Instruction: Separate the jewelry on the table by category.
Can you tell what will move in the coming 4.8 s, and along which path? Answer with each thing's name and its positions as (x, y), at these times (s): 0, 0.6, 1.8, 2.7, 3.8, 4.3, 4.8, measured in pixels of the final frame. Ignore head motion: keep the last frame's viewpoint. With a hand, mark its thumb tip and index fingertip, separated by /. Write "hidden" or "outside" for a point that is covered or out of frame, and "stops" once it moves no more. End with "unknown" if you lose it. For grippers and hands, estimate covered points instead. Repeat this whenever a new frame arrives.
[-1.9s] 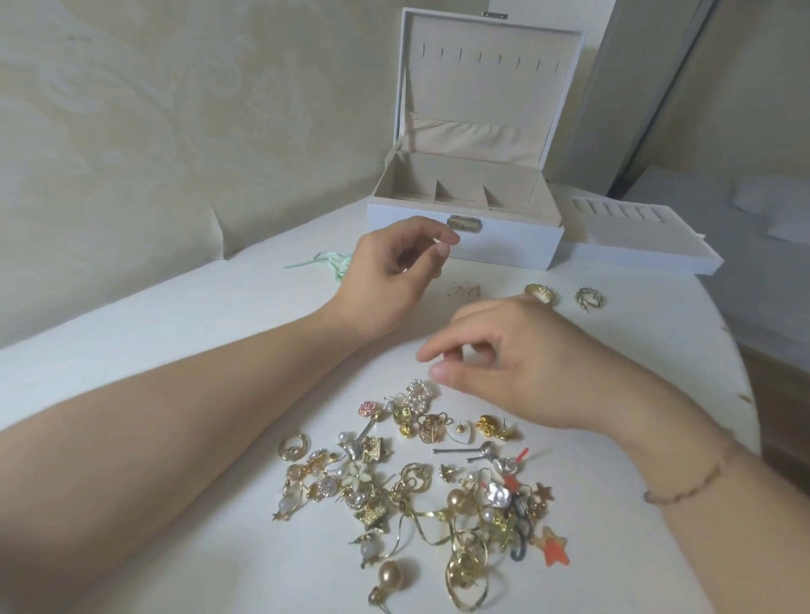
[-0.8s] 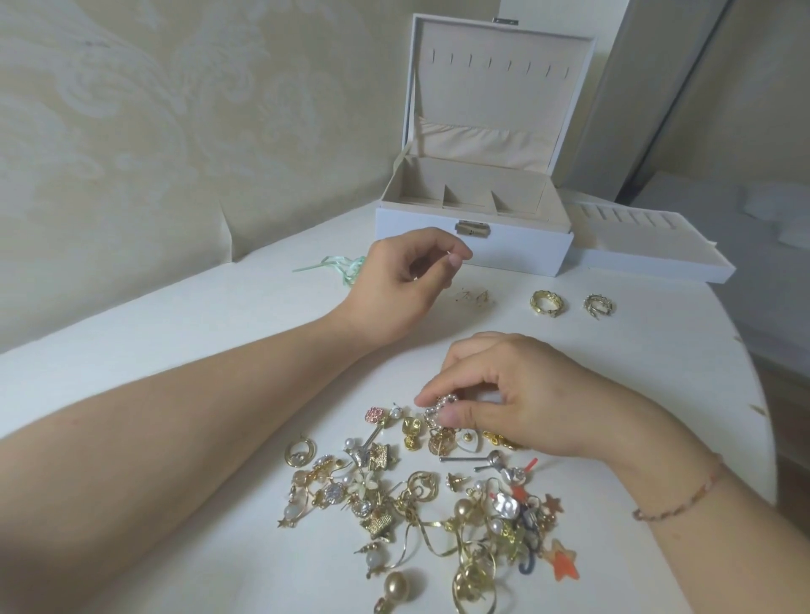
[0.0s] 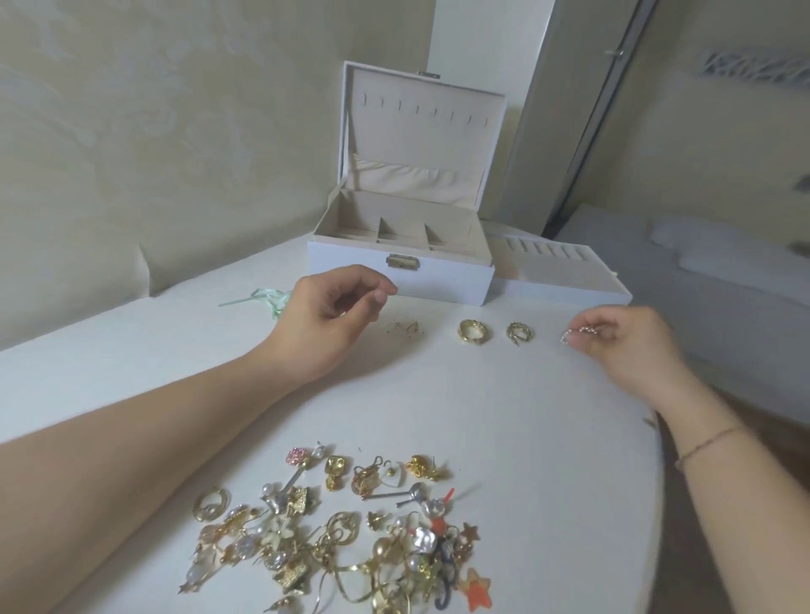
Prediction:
pearl heart earrings: (578, 332) (562, 336) stops
small gold earrings: (424, 468) (424, 468) (424, 468) (422, 448) (590, 334) hidden hidden
right hand: (566, 338)/(571, 338) (556, 341)/(541, 326) (465, 457)/(408, 447) (432, 455)/(401, 421) (592, 343)/(588, 327) (532, 346)/(510, 324) (522, 338)/(516, 310)

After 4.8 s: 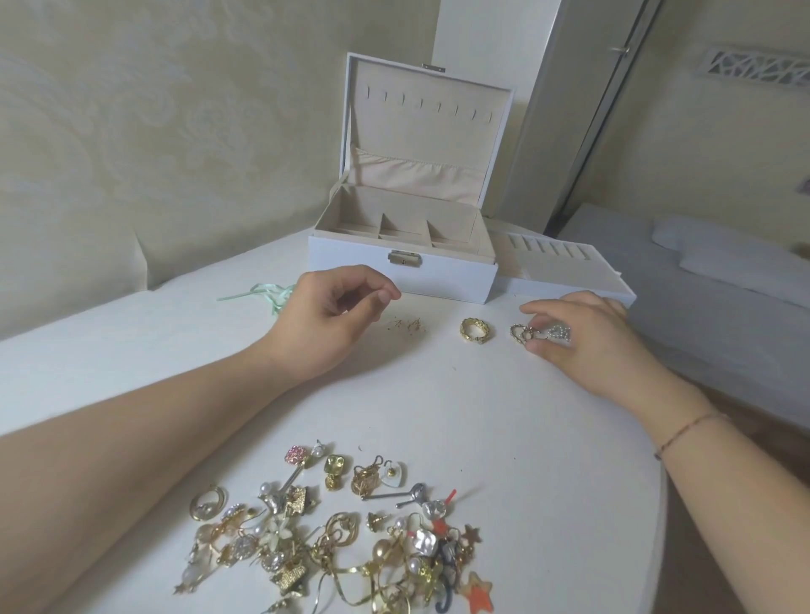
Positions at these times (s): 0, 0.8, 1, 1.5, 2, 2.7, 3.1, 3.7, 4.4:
white heart stud earring: (391, 473) (391, 473) (391, 473) (391, 473) (429, 469) (448, 465) hidden hidden (450, 469)
white heart stud earring: (318, 449) (318, 449) (318, 449) (318, 449) (318, 449) (318, 449) (311, 454) (299, 461) (470, 446)
left hand: (387, 292)/(398, 298) (384, 290)/(395, 298) (383, 287)/(395, 294) (382, 287)/(393, 293) (381, 289)/(391, 296) (380, 289)/(392, 296) (378, 287)/(389, 293) (377, 287)/(389, 295) (371, 277)/(383, 285)
right hand: (525, 337)/(519, 308) (511, 325)/(513, 304) (449, 371)/(428, 358) (395, 469)/(366, 459) (437, 473)/(436, 471) (449, 463)/(451, 468) (274, 496)/(272, 493) (280, 475)/(284, 473) (459, 447)/(448, 434)

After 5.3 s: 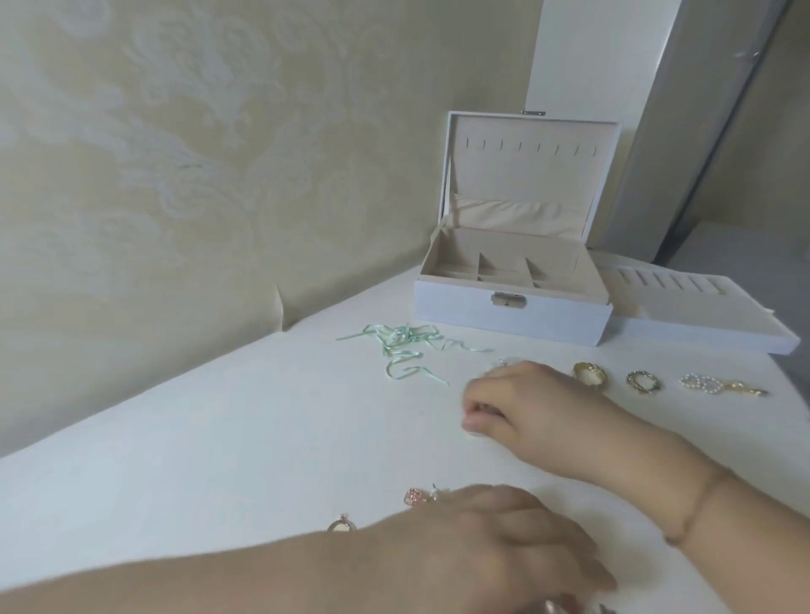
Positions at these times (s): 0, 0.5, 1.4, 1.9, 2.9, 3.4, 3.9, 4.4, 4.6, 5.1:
white heart stud earring: (444, 430) (409, 402) (409, 402) (409, 402) (409, 402) (409, 402) hidden hidden hidden hidden
white heart stud earring: (443, 430) (390, 403) (390, 403) (390, 403) (390, 403) (390, 403) hidden hidden hidden hidden
pink rhinestone gold earring: (415, 498) (415, 498) (451, 399) (454, 401) (458, 414) (499, 384) (476, 403) (463, 411) stops
pink rhinestone gold earring: (447, 542) (447, 542) (447, 542) (441, 562) (465, 420) (507, 386) (483, 403) (467, 413) stops
small rhinestone ball stud: hidden (445, 506) (445, 506) (445, 506) (445, 506) (445, 506) (445, 506) (445, 506) (447, 506) (445, 527)

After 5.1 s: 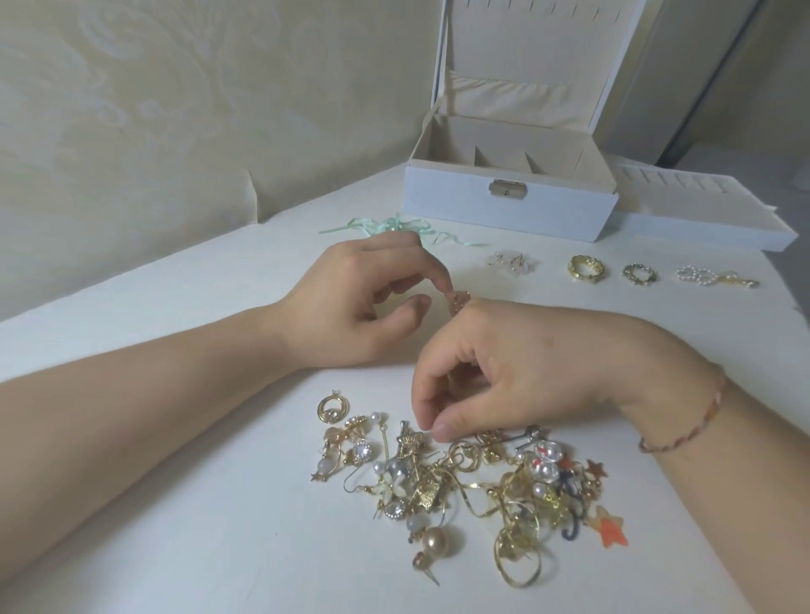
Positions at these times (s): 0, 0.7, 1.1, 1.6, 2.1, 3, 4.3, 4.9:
small rhinestone ball stud: (444, 389) (437, 420) stops
silver earring with red post: (544, 468) (546, 473) (541, 455) (557, 403) (535, 303) (531, 307) (526, 298) (529, 299)
left hand: (420, 290)/(445, 284) (438, 304)/(455, 301) (435, 298)/(449, 298) (425, 281)/(438, 286) (434, 275)/(441, 283) (426, 284)/(439, 288) stops
right hand: (428, 439)/(424, 436) (571, 471)/(552, 472) (558, 476)/(537, 486) (572, 406)/(562, 416) (542, 308)/(535, 313) (524, 320)/(513, 285) (537, 301)/(521, 291) (555, 309)/(535, 293)

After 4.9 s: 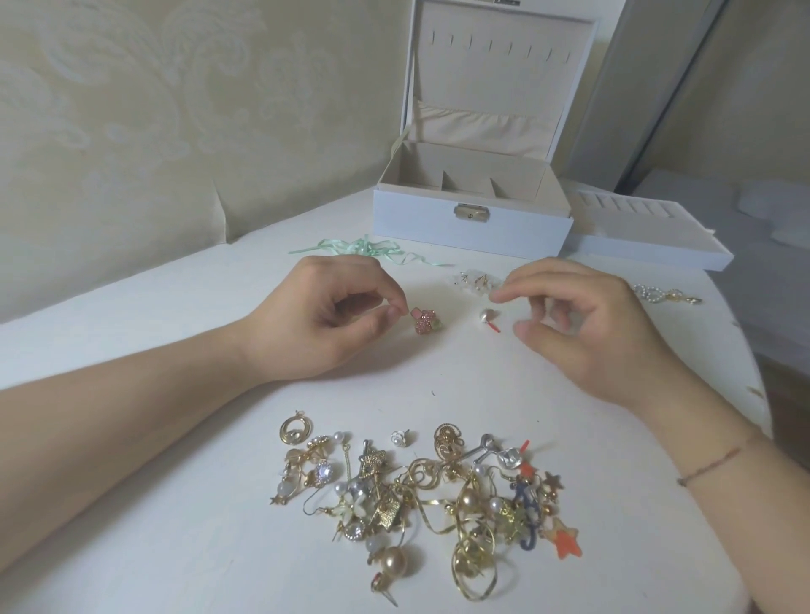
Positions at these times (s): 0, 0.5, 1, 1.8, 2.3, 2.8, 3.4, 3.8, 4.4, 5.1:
silver earring with red post: (513, 457) (514, 381) (499, 325) (516, 325) stops
orange star dangle earring: (563, 538) (563, 538) (563, 538) (563, 538) (557, 534) (594, 524) (534, 354) (591, 399) (582, 448) (585, 355)
orange star dangle earring: (528, 471) (528, 471) (528, 471) (528, 471) (528, 471) (539, 505) (478, 421) (469, 441) (526, 472) (550, 475)
dark blue cat earrings: (528, 511) (528, 511) (528, 511) (528, 511) (528, 511) (559, 563) (478, 427) (492, 440) (494, 463) (498, 488)
left hand: (387, 303)/(400, 309) (395, 299)/(405, 310) (389, 305)/(402, 313) (394, 306)/(403, 314) (396, 304)/(405, 312) (423, 285)/(429, 299) (507, 450)/(522, 430) (494, 395)/(531, 363) (492, 422)/(517, 405) (507, 458)/(527, 423)
right hand: (514, 327)/(494, 312) (516, 377)/(522, 382) (497, 329)/(499, 328) (540, 322)/(533, 312) (573, 589)/(545, 526) (580, 525)/(590, 517) (530, 341)/(514, 321) (594, 387)/(560, 402) (592, 441)/(566, 452) (601, 339)/(564, 337)

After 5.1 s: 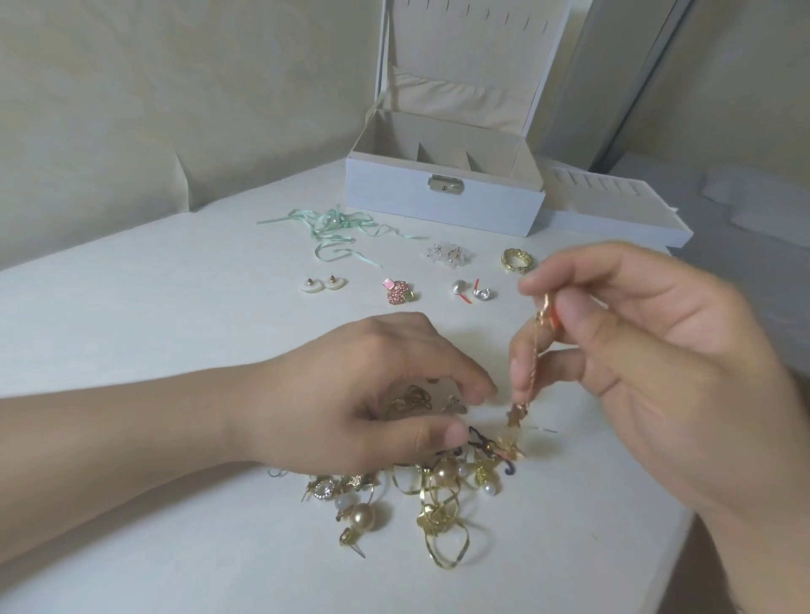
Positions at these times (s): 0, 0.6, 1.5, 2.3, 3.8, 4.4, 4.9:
orange star dangle earring: (548, 319) (526, 232) (525, 290) (467, 325) (474, 330) (524, 322) (561, 272)
orange star dangle earring: (513, 433) (495, 327) (469, 345) (447, 323) (433, 299) (473, 324) (544, 302)
left hand: (472, 418)/(493, 385) (484, 382)/(485, 325) (456, 338)/(463, 369) (443, 323)/(451, 348) (438, 272)/(440, 249) (420, 289)/(429, 278) (423, 314)/(436, 321)
right hand: (560, 297)/(526, 296) (523, 237)/(518, 202) (528, 280)/(510, 263) (471, 322)/(462, 323) (466, 330)/(455, 269) (514, 300)/(502, 253) (569, 262)/(556, 256)

